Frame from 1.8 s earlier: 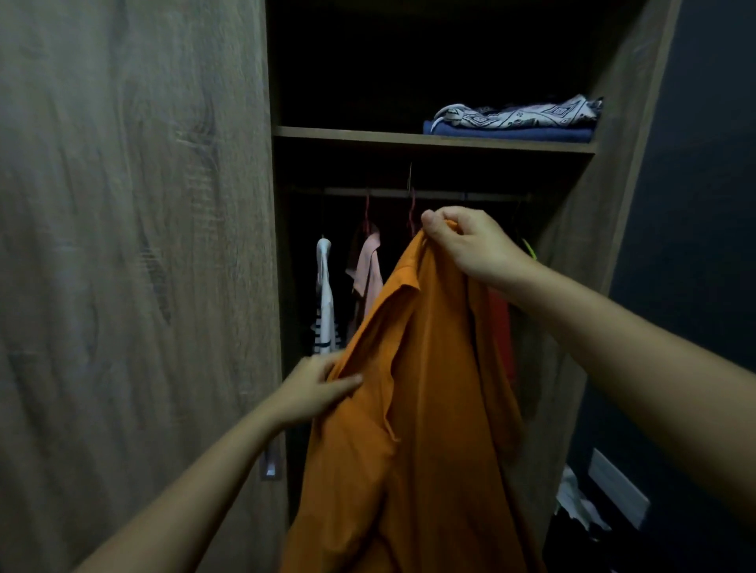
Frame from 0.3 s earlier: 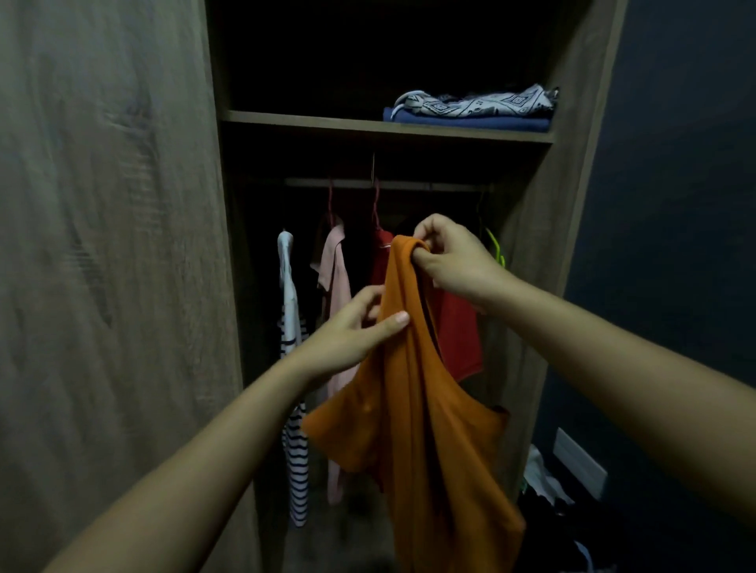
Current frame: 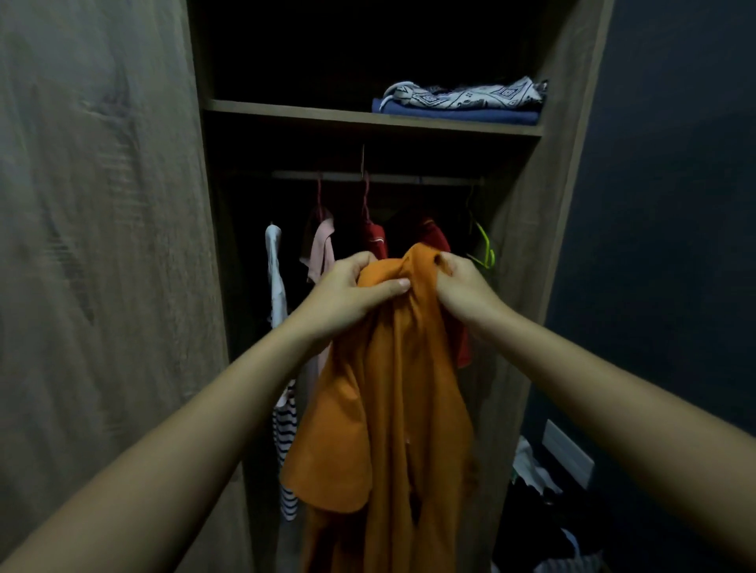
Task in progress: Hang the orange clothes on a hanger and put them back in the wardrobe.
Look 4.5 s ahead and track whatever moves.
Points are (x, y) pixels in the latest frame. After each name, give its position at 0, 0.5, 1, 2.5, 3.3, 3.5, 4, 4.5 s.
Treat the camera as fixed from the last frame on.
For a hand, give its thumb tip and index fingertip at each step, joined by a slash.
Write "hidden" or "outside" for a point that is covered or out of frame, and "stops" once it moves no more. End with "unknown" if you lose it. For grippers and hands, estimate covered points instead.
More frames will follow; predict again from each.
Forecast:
orange T-shirt: (384, 419) (327, 425) (334, 441) (511, 352) (499, 372) (496, 384) (466, 404) (438, 432)
lime green plastic hanger: (484, 246) (484, 246) (484, 246) (502, 233) (479, 214) (449, 226) (370, 272) (393, 286)
left hand: (404, 283)/(384, 290) (359, 244)/(355, 240) (266, 326)/(267, 316) (489, 221)/(464, 225) (458, 229)/(443, 201) (380, 255)/(380, 227) (282, 291)/(281, 284) (306, 302)/(306, 286)
right hand: (407, 265)/(408, 276) (373, 342)/(374, 334) (449, 355)/(448, 349) (515, 282)/(494, 261) (515, 282)/(497, 257) (510, 299)/(491, 258) (482, 294)/(459, 257) (416, 259)/(421, 240)

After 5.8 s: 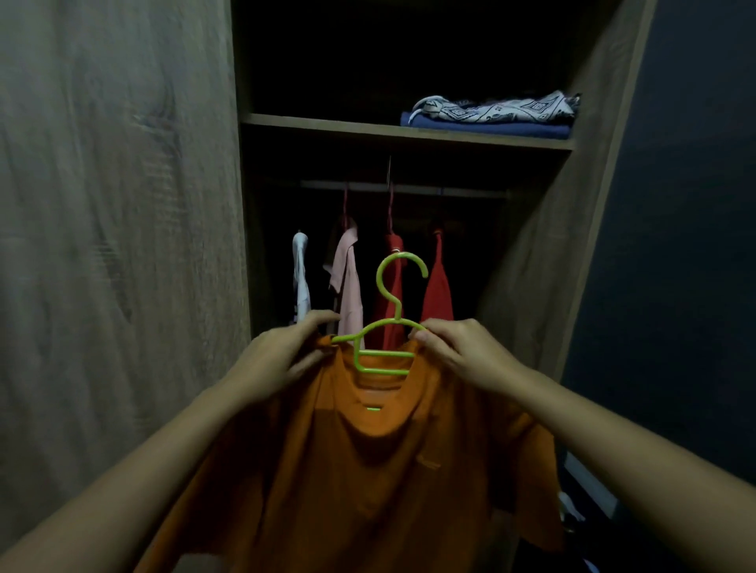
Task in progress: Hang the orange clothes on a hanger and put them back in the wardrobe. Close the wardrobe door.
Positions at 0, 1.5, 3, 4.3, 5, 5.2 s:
orange T-shirt: (372, 479) (358, 410) (494, 334) (492, 339) (448, 412) (448, 412)
lime green plastic hanger: (385, 352) (380, 277) (491, 247) (481, 223) hidden hidden
left hand: (324, 346)/(332, 310) (265, 296)/(277, 266) (454, 241)/(433, 227) (452, 235)/(435, 223) (330, 361)/(318, 330) (271, 398)/(262, 365)
right hand: (417, 332)/(410, 332) (465, 281)/(454, 297) (493, 268)/(483, 266) (486, 242)/(492, 224) (343, 433)/(349, 395) (287, 504)/(292, 463)

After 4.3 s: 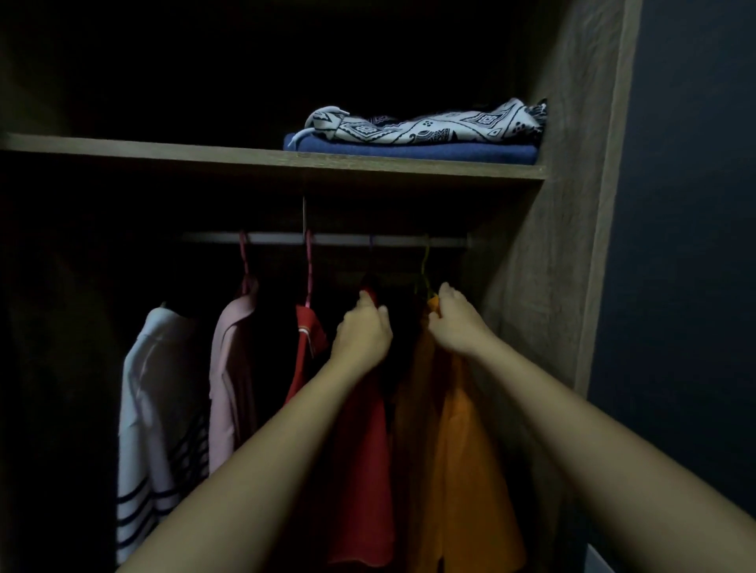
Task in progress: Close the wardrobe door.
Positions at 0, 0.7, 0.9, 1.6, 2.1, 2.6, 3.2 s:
orange T-shirt: (455, 461) outside outside outside outside outside hidden
left hand: (382, 307)/(361, 289) (130, 570)/(118, 501) outside outside outside outside/(251, 528) (400, 572)/(424, 514)
right hand: (433, 314)/(445, 287) outside outside outside outside outside outside

